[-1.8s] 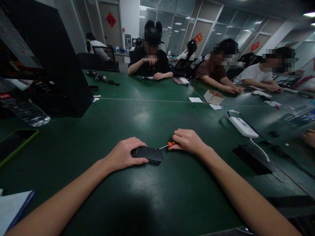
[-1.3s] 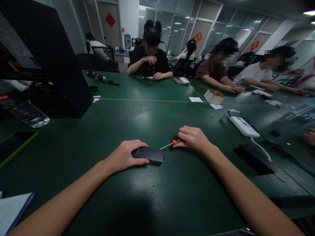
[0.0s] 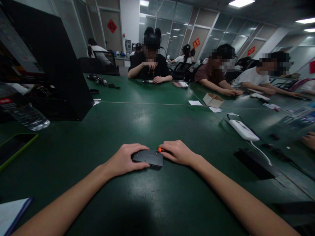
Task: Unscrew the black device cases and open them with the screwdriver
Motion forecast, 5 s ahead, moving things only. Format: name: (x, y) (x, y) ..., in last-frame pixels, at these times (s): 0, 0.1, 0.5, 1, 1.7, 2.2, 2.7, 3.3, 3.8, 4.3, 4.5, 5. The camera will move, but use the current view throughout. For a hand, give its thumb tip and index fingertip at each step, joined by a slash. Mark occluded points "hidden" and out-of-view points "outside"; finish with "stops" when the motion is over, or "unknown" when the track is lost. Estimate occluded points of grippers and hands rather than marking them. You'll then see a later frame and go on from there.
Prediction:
orange and black screwdriver: (161, 150) (161, 150) (166, 147) (164, 146) (154, 144) stops
black device case with green circuit board: (150, 165) (149, 165) (149, 166) (149, 165) (149, 164) (147, 160) stops
flat black case lid: (148, 157) (148, 157) (148, 158) (148, 157) (147, 156) (150, 150) (149, 148) stops
left hand: (148, 166)/(150, 151) (148, 166)/(150, 151) (149, 165)/(150, 152) (149, 164)/(150, 153) (150, 164)/(150, 152) (144, 149)/(147, 150) (141, 144)/(144, 149) stops
right hand: (160, 153)/(159, 151) (161, 153)/(160, 150) (165, 151)/(166, 148) (164, 148)/(164, 145) (156, 169)/(150, 152) (159, 155)/(154, 152) (159, 151)/(156, 151) (158, 150)/(155, 150) (159, 150)/(155, 151) (159, 150)/(155, 151) (158, 151)/(155, 151) (157, 148)/(156, 151)

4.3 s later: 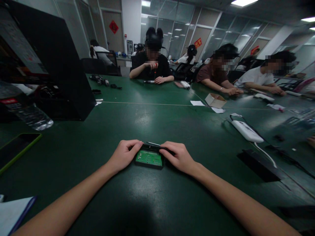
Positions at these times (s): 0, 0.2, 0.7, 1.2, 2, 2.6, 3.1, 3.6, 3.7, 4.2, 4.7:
black device case with green circuit board: (149, 159) (149, 159) (149, 159) (147, 160) (231, 135) (231, 139) stops
flat black case lid: (151, 147) (151, 147) (152, 146) (140, 133) (142, 133) (155, 154) (237, 127) (232, 129) (231, 130) (229, 132) (233, 132)
left hand: (143, 143)/(146, 150) (143, 143)/(146, 150) (144, 143)/(146, 149) (133, 131)/(134, 135) (137, 136)/(135, 132) (149, 154)/(154, 153) (148, 148)/(149, 140) (148, 148)/(150, 144) (148, 148)/(150, 145) (148, 149)/(152, 147) (149, 150)/(152, 148)
right hand: (161, 151)/(157, 151) (161, 151)/(157, 151) (159, 148)/(158, 151) (149, 172)/(145, 154) (224, 130)/(229, 127) (158, 162)/(158, 160) (234, 130)/(237, 127) (233, 134)/(234, 133) (234, 135)/(234, 134) (234, 135)/(235, 133) (235, 132)/(233, 129)

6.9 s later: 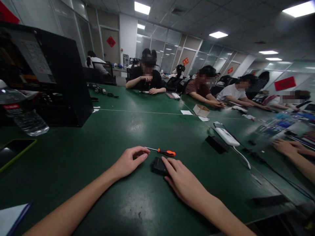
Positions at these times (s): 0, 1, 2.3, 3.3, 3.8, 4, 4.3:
orange and black screwdriver: (161, 151) (158, 149) (169, 138) (165, 138) (164, 140) (163, 140) (162, 143)
black device case: (161, 167) (149, 159) (149, 160) stops
smartphone in green case: (14, 152) (14, 152) (14, 152) (14, 152) (9, 153) (7, 154) (5, 155)
left hand: (148, 156)/(151, 154) (150, 163)/(151, 154) (150, 164)/(154, 154) (123, 138)/(123, 132) unknown
right hand: (167, 175)/(161, 158) (159, 151)/(158, 148) (169, 139)/(170, 123) (158, 142)/(165, 123) (158, 143)/(162, 124) (157, 145)/(160, 126) (156, 147)/(157, 130)

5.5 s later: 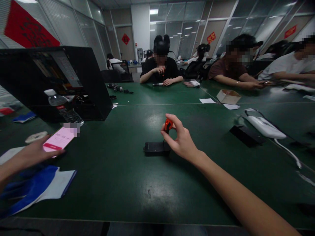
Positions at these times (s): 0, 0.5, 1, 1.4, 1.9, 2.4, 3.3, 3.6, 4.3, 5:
orange and black screwdriver: (167, 129) (166, 130) (169, 127) (168, 126) (171, 125) (170, 128) (165, 133) (165, 135) (162, 133) (163, 132)
right hand: (163, 133)/(165, 115) (163, 135)/(163, 116) (165, 130)/(169, 110) (166, 132)/(170, 108) (167, 131)/(171, 110) (164, 134)/(173, 113) (161, 139)/(171, 118) (161, 140)/(171, 119) (162, 138)/(165, 117) (161, 140)/(164, 117)

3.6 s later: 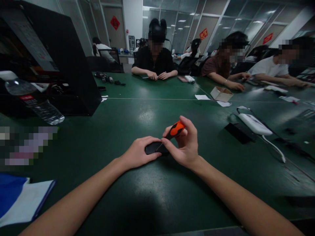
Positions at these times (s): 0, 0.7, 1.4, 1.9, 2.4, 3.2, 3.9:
orange and black screwdriver: (169, 136) (166, 133) (168, 132) (166, 132) (168, 133) (194, 128) (175, 139)
left hand: (161, 154)/(162, 145) (192, 211)/(191, 224) unknown
right hand: (163, 141)/(179, 117) (165, 139)/(171, 114) (164, 141)/(171, 115) (163, 142)/(169, 116) (164, 141)/(171, 117) (190, 129)/(203, 113) (174, 138)/(175, 124)

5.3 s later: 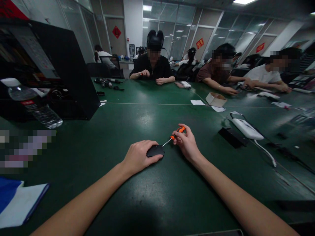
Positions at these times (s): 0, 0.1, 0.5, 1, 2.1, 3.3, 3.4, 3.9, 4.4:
orange and black screwdriver: (175, 136) (174, 135) (174, 135) (175, 135) (164, 141) (164, 141) (163, 142) (163, 142) (164, 140)
left hand: (161, 156)/(158, 146) (161, 157)/(158, 146) (151, 156)/(151, 146) (151, 158)/(152, 147) (150, 157)/(150, 145) (151, 158)/(152, 145) (152, 159)/(153, 146) (152, 161)/(153, 145) (151, 157)/(150, 145)
right hand: (173, 132)/(179, 125) (174, 132)/(179, 125) (173, 132)/(179, 126) (175, 130)/(182, 125) (164, 140)/(171, 139) (165, 136)/(169, 137) (163, 137)/(167, 137) (162, 137)/(166, 139) (167, 136)/(171, 137)

